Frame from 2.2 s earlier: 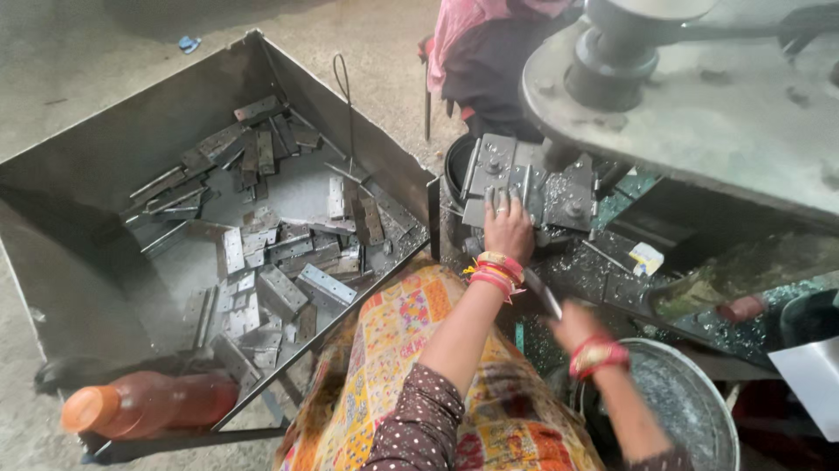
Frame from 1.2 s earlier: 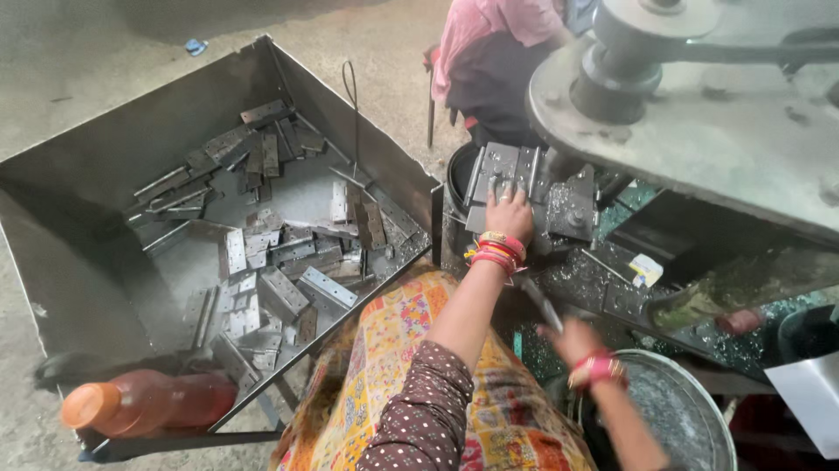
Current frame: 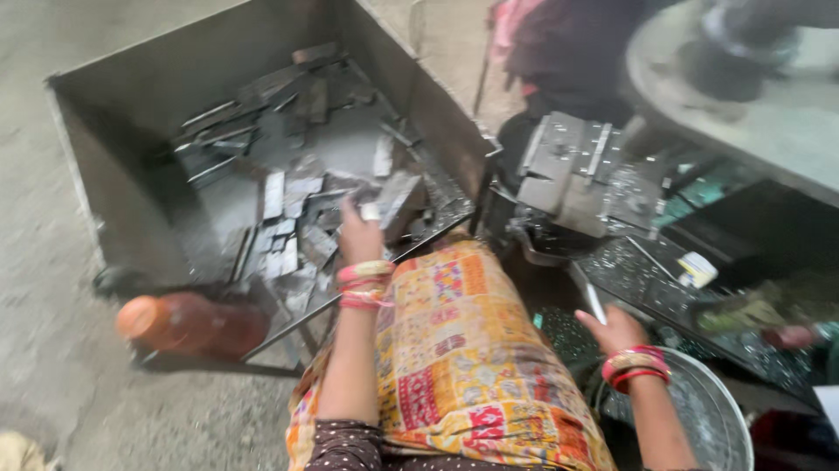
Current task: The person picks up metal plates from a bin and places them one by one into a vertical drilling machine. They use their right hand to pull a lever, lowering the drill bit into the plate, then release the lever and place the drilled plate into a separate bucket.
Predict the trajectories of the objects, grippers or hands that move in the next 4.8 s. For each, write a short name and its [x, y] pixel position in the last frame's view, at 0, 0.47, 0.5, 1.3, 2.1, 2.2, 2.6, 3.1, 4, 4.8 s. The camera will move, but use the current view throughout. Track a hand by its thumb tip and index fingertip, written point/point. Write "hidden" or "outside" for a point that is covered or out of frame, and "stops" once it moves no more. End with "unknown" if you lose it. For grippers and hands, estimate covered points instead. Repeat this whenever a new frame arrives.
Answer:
metal drill lever: [589, 296] [579, 300] [579, 300] [574, 297] [572, 300] [579, 293] [574, 295] [570, 305] [567, 307] [581, 285]
steel hinge plate: [397, 203] [569, 205] [572, 206] [579, 207] [581, 200] [579, 200] [580, 186] [581, 188] [590, 150] [583, 200]
left hand: [369, 204]/[353, 192] [561, 237]/[546, 189] [563, 245]/[551, 194] [573, 238]/[568, 212] [567, 233]/[565, 213] [568, 229]/[566, 211] [569, 217]/[565, 202] [569, 227]/[565, 210] [572, 191]/[568, 187] [565, 246]/[564, 234]
right hand: [579, 314]/[602, 325] [570, 318]/[589, 325] [569, 319]/[589, 325] [566, 321]/[587, 326] [563, 330]/[587, 326] [572, 320]/[593, 320] [564, 326]/[590, 326] [560, 335]/[577, 333] [559, 335]/[579, 333] [592, 296]/[617, 285]

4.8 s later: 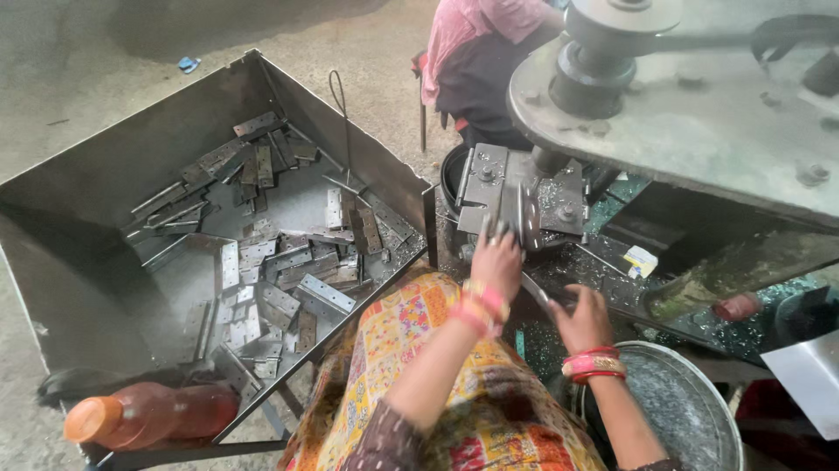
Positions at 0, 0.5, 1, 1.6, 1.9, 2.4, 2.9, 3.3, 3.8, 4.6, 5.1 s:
metal drill lever: [539, 294] [546, 301] [547, 304] [537, 317] [541, 295] [541, 294] [543, 305] [544, 300] [554, 310] [560, 293] [546, 306]
steel hinge plate: [519, 216] [528, 205] [503, 203] [518, 211] [516, 202] [520, 190] [524, 189] [524, 183] [518, 170] stops
bluish steel hinge plate: [326, 294] [326, 294] [326, 294] [326, 294] [326, 294] [326, 294] [326, 294] [326, 294] [326, 294] [335, 279] [349, 265]
left hand: [516, 260]/[514, 248] [525, 220]/[529, 211] [504, 230]/[487, 208] [519, 246]/[513, 233] [516, 233]/[510, 220] [519, 228]/[518, 221] [519, 232]/[518, 220] [518, 229]/[518, 214] [499, 233]/[495, 223] [322, 260]/[313, 257] [349, 262]/[343, 256]
right hand: [551, 303]/[572, 288] [566, 303]/[585, 286] [563, 306]/[578, 292] [533, 346]/[550, 343] [541, 326]/[558, 320] [540, 330]/[560, 322] [538, 336]/[560, 329] [540, 331]/[561, 324] [547, 335]/[571, 333] [557, 318]/[576, 312] [542, 332]/[566, 328]

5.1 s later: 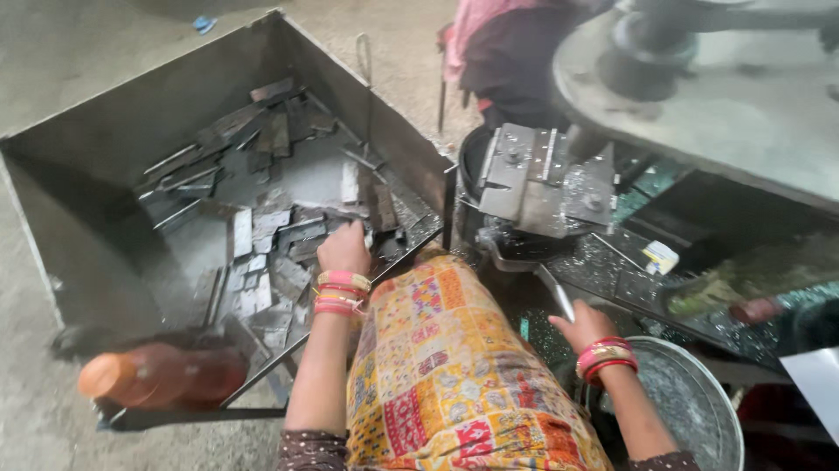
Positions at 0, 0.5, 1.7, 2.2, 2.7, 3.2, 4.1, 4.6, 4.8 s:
bluish steel hinge plate: [366, 238] [519, 195] [543, 202] [546, 188] [548, 171] [551, 164] [535, 200] [539, 211] [547, 200]
left hand: [364, 235]/[359, 229] [509, 215]/[496, 189] [535, 237]/[532, 218] [540, 227]/[538, 212] [538, 209]/[538, 198] [535, 201]/[536, 195] [554, 211]/[558, 202] [552, 251]/[525, 230] [551, 230]/[537, 212]
right hand: [551, 318]/[575, 317] [547, 321]/[570, 318] [550, 323]/[573, 319] [549, 327]/[572, 321] [548, 324]/[569, 323] [547, 327]/[570, 331] [577, 285]/[584, 289] [573, 288]/[580, 292] [567, 295]/[577, 297]

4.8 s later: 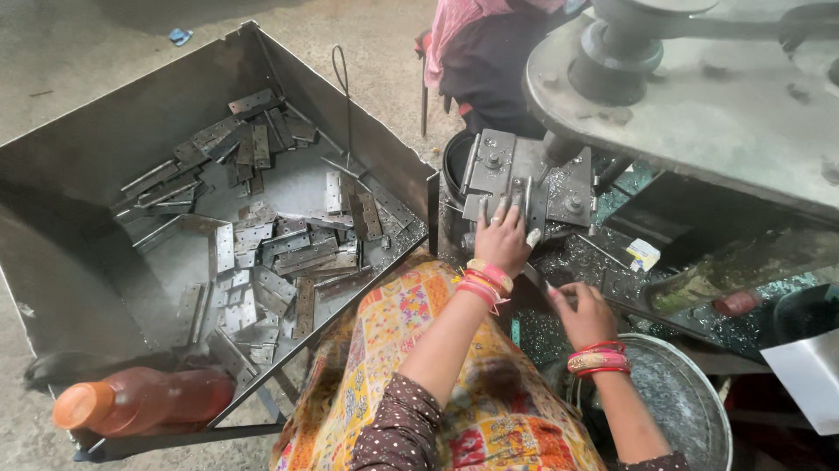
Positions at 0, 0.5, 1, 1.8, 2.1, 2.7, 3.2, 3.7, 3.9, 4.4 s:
metal drill lever: [541, 284] [546, 290] [546, 291] [540, 312] [562, 284] [563, 286] [549, 293] stops
bluish steel hinge plate: [527, 203] [526, 195] [528, 183] [530, 158] stops
steel hinge plate: [274, 289] [274, 289] [274, 289] [274, 289] [274, 289] [296, 279] [466, 213] [502, 219] [527, 220] [531, 206]
left hand: [535, 232]/[520, 215] [526, 225]/[518, 212] [531, 217]/[524, 202] [523, 200]/[523, 194] [452, 236]/[453, 217] [305, 271]/[279, 262] [439, 207]/[428, 195] [532, 247]/[502, 220] [545, 246]/[523, 223] [532, 239]/[522, 216]
right hand: [554, 295]/[565, 297] [542, 320]/[568, 313] [540, 319]/[560, 308] [536, 335]/[557, 336] [556, 311]/[579, 314] [556, 311]/[577, 306] [543, 317]/[567, 316] stops

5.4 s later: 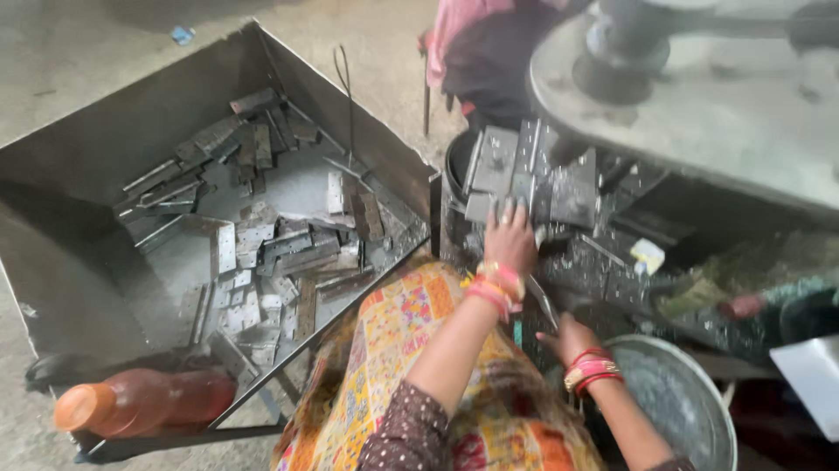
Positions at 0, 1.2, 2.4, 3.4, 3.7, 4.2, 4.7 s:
metal drill lever: [545, 305] [547, 282] [546, 289] [540, 311] [548, 286] stops
steel hinge plate: [530, 198] [530, 160] [529, 198] [530, 202] [532, 188] [533, 176] [533, 162]
left hand: [542, 231]/[524, 209] [527, 200]/[525, 188] [538, 203]/[540, 196] [529, 229]/[523, 206] [527, 221]/[521, 200] [528, 219]/[525, 205] [526, 208]/[522, 195]
right hand: [537, 329]/[559, 323] [544, 316]/[570, 318] [563, 283]/[587, 273] [536, 338]/[557, 335] [545, 319]/[564, 311] stops

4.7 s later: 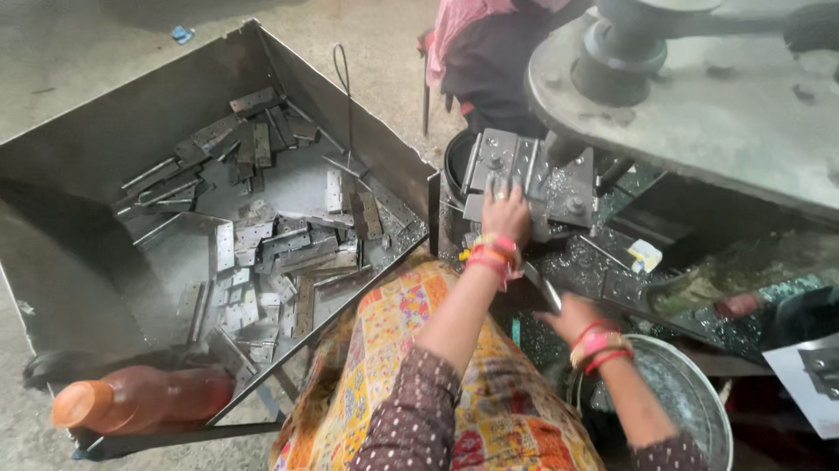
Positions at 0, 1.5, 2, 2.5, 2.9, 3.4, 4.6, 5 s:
metal drill lever: [544, 288] [561, 286] [559, 288] [555, 295] [547, 301] [547, 297] [548, 309] [543, 317]
steel hinge plate: hidden [315, 284] [307, 284] [326, 271] [477, 197] [525, 220] [531, 198] [534, 187]
left hand: [523, 212]/[520, 200] [297, 292]/[290, 285] [308, 304]/[293, 289] [327, 284]/[317, 283] [478, 228]/[479, 206] [530, 255]/[521, 232] [525, 232]/[522, 214] [527, 221]/[526, 208]
right hand: [538, 323]/[562, 316] [555, 312]/[583, 317] [552, 315]/[569, 307] [548, 320]/[572, 321] [540, 325]/[565, 324] [537, 323]/[560, 320] [540, 334]/[563, 330] [536, 351]/[559, 346]

